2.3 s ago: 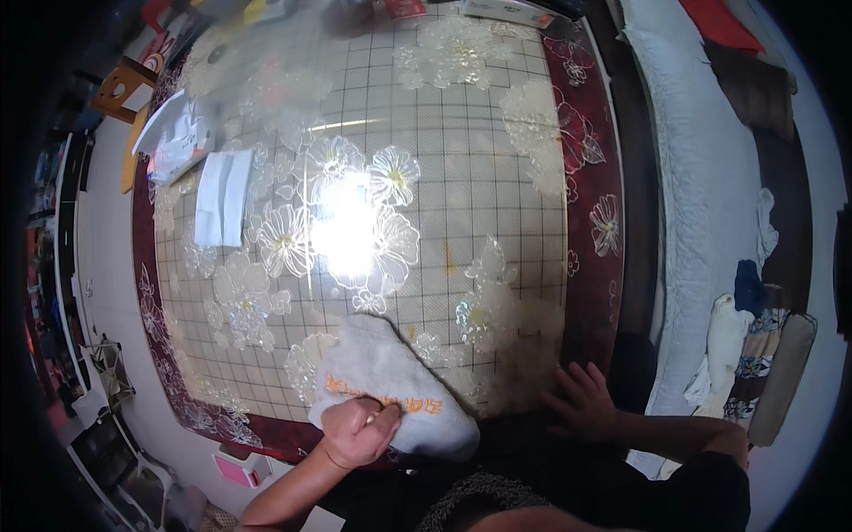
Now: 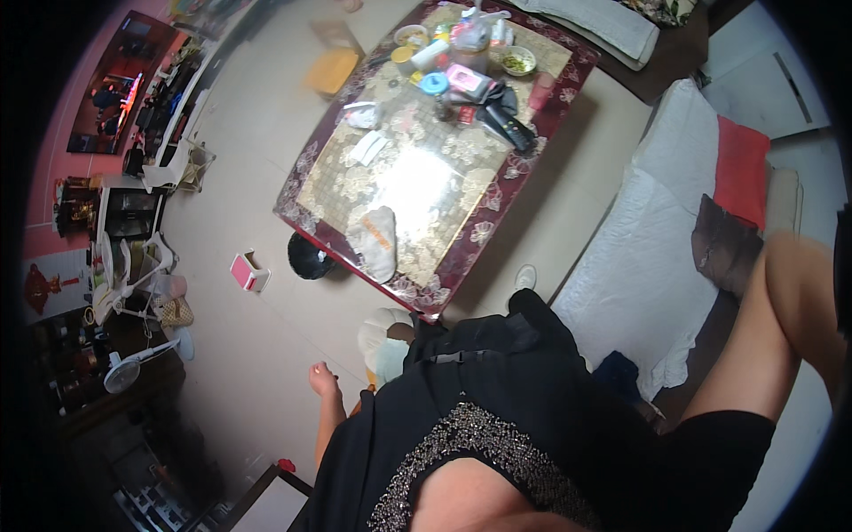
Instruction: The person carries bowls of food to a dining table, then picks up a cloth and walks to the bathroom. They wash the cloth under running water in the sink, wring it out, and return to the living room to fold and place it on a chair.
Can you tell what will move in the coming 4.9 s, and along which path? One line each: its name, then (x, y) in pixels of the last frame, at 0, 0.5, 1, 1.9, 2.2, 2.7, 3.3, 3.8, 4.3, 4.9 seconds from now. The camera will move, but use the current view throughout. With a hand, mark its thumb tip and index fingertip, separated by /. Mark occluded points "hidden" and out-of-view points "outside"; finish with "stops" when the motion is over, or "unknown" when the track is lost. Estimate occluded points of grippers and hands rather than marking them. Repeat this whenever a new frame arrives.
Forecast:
white bowl of chopped green vegetables: (515, 61) (515, 61) (515, 61) (515, 80) (518, 77) (568, 19) (582, 25) (586, 58) (557, 89) (521, 161)
handful of peeled garlic cloves: hidden hidden hidden (553, 84) (558, 84) hidden hidden (603, 99) (581, 137) (555, 179)
left hand: (323, 362)/(325, 364) (394, 326)/(396, 330) (440, 270)/(445, 273) (540, 80)/(539, 76) (546, 78)/(552, 76) (558, 47)/(569, 61) (585, 44)/(592, 63) (598, 86)/(604, 98) (572, 109)/(577, 114) (544, 174)/(543, 176)

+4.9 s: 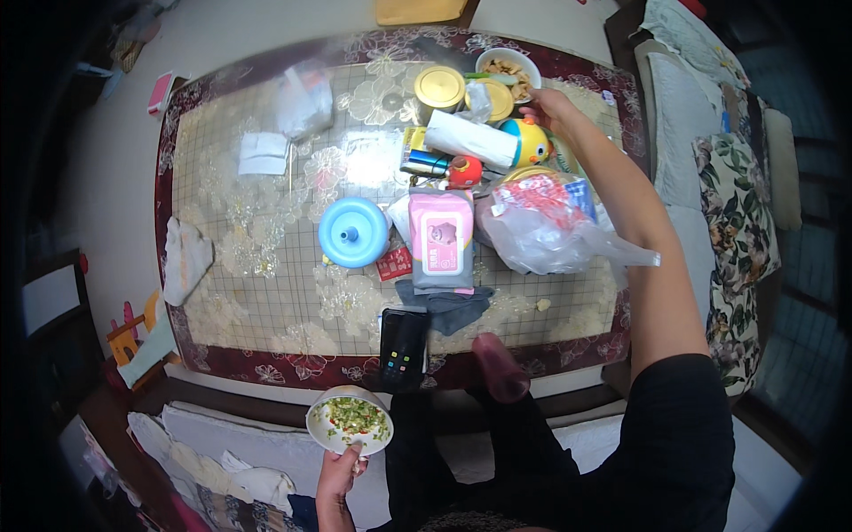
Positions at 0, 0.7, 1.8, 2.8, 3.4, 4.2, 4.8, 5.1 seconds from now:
white bowl of chopped green vegetables: (350, 420) (345, 466) outside (87, 434) (57, 384) hidden hidden hidden
white bowl of brown food with a scallion piece: (507, 74) (670, 142) (252, 365) (106, 343) (126, 399) (62, 337) (60, 229) (50, 193)
handful of peeled garlic cloves: (359, 465) (360, 506) outside (103, 456) (67, 408) hidden hidden hidden
left hand: (360, 446)/(361, 439) (360, 486)/(364, 478) outside (95, 446)/(98, 442) unknown
right hand: (529, 89)/(524, 95) (674, 166)/(665, 157) (312, 375)/(312, 368) (125, 357)/(126, 340) (144, 414)/(146, 402) (75, 352)/(75, 347) (67, 237)/(67, 234) (56, 200)/(56, 195)

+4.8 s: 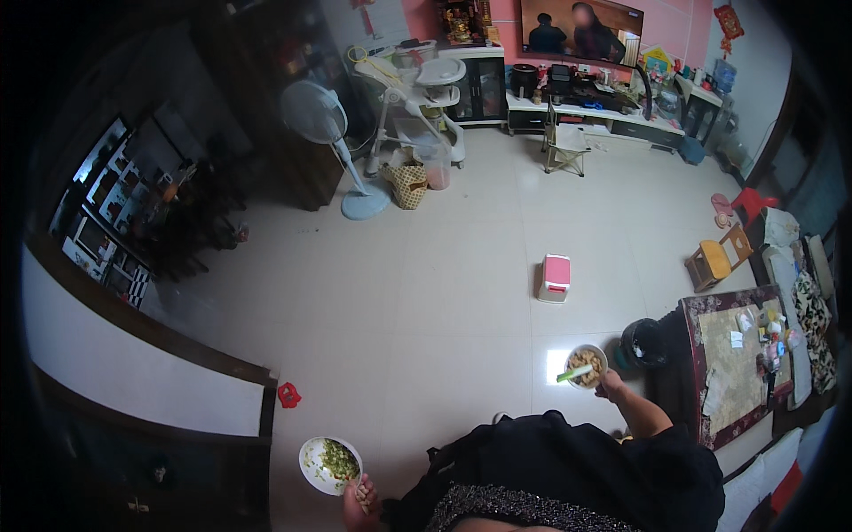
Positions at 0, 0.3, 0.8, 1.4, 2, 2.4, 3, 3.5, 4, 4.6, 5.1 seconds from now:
white bowl of chopped green vegetables: (330, 464) (303, 407) (263, 320) (235, 271) (215, 254) (191, 250) (181, 230) (169, 230) (150, 250) (128, 259) (129, 261)
white bowl of brown food with a scallion piece: (586, 366) (544, 311) (513, 303) (424, 232) (390, 217) (340, 219) (289, 198) (262, 197) (232, 213) (181, 221) (163, 218)
handful of peeled garlic cloves: (363, 496) (325, 440) (282, 355) hidden hidden hidden hidden hidden hidden (135, 265) (134, 268)
left hand: (350, 480)/(363, 479) (330, 423)/(336, 427) (276, 341)/(286, 344) (247, 294)/(255, 293) (225, 268)/(225, 271) (200, 264)/(198, 267) (185, 245)/(185, 243) (174, 243)/(172, 239) (155, 259)/(158, 255) (133, 265)/(136, 265) (133, 267)/(136, 268)
right hand: (597, 379)/(595, 375) (560, 327)/(558, 322) (529, 319)/(528, 318) (440, 242)/(442, 244) (404, 229)/(404, 230) (355, 229)/(355, 233) (298, 208)/(301, 207) (269, 206)/(270, 206) (239, 216)/(240, 217) (187, 219)/(188, 221) (167, 216)/(169, 218)

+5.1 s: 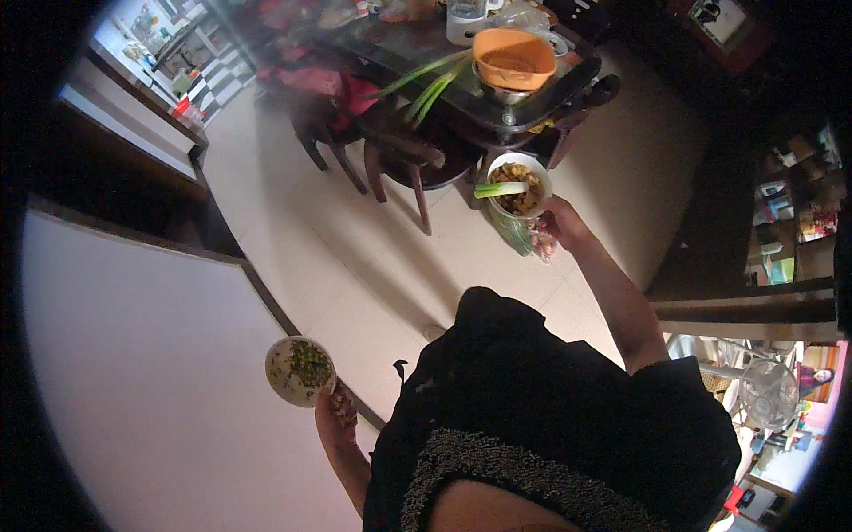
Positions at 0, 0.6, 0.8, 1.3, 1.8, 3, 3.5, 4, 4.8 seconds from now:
white bowl of chopped green vegetables: (300, 370) (311, 348) (318, 274) (406, 98) (430, 70) (447, 58) stops
white bowl of brown food with a scallion piece: (518, 186) (517, 198) (517, 181) (510, 128) (495, 95) (498, 76) stops
handful of peeled garlic cloves: (339, 406) (344, 401) (355, 314) (395, 143) (418, 110) (349, 106) (190, 194) (207, 139) (193, 139)
left hand: (325, 387)/(337, 383) (334, 373)/(346, 369) (328, 303)/(347, 306) (401, 123)/(408, 132) (428, 91)/(433, 100) (362, 84)/(360, 93) (197, 173)/(194, 178) (213, 126)/(212, 129) (197, 129)/(196, 131)
right hand: (542, 202)/(537, 205) (536, 221)/(529, 223) (533, 204)/(526, 204) (514, 152)/(508, 153) (498, 111)/(498, 120) (469, 346)/(478, 338) (347, 232)/(348, 224) (309, 55)/(317, 59) (324, 43)/(331, 41)

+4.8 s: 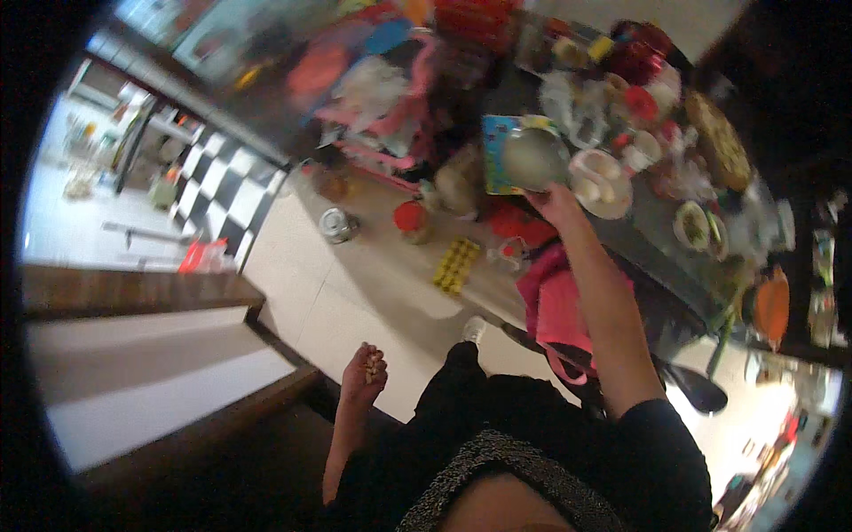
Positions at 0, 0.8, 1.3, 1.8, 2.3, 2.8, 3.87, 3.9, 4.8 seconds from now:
handful of peeled garlic cloves: (373, 367) (348, 417) (232, 373) (189, 342) (167, 302) (175, 270) (563, 360) (584, 373) (717, 408)
metal bowl of cloudy liquid: (534, 158) (366, 222) (192, 310) (157, 278) (173, 226) (229, 274) outside outside outside
left hand: (362, 344)/(369, 351) (333, 400)/(349, 396) (209, 358)/(236, 349) (178, 333)/(187, 324) (160, 289)/(166, 287) (174, 249)/(178, 252) (587, 347)/(585, 361) (614, 366)/(613, 379) (729, 401)/(727, 408)
right hand: (540, 177)/(537, 169) (416, 224)/(409, 221) (218, 290)/(224, 283) (176, 260)/(183, 256) (190, 234)/(202, 218) (255, 312)/(272, 293) outside outside outside

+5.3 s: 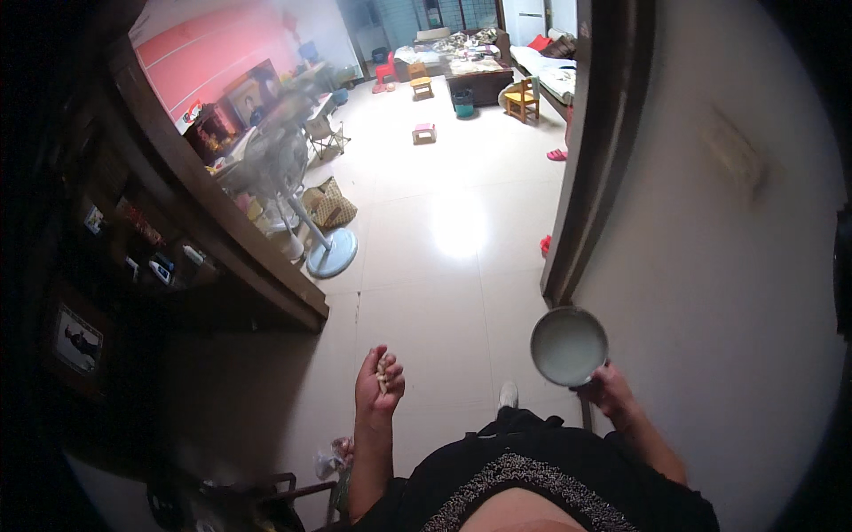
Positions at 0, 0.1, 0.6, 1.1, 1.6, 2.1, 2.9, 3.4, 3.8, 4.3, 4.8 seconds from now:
handful of peeled garlic cloves: (383, 374) (375, 356) (355, 252) (390, 125) (402, 105) (436, 67) (436, 65) (432, 57) (438, 50) stops
metal bowl of cloudy liquid: (570, 346) (551, 317) (505, 180) (482, 123) (489, 88) (496, 69) (487, 61) (474, 63) (469, 70) stops
left hand: (373, 349)/(381, 349) (367, 330)/(374, 330) (346, 239)/(351, 237) (386, 118)/(390, 117) (399, 102)/(402, 100) (434, 65)/(436, 64) (433, 65)/(435, 64) (428, 57)/(430, 57) (433, 52)/(435, 52) (441, 49)/(443, 49) (440, 50)/(442, 49)
right hand: (592, 373)/(588, 357) (573, 338)/(569, 325) (520, 184)/(518, 183) (492, 123)/(491, 124) (495, 86)/(496, 89) (501, 67)/(503, 70) (490, 59)/(491, 61) (477, 62)/(477, 63) (473, 68)/(473, 69) (470, 72)/(470, 73) (474, 72)/(477, 75)

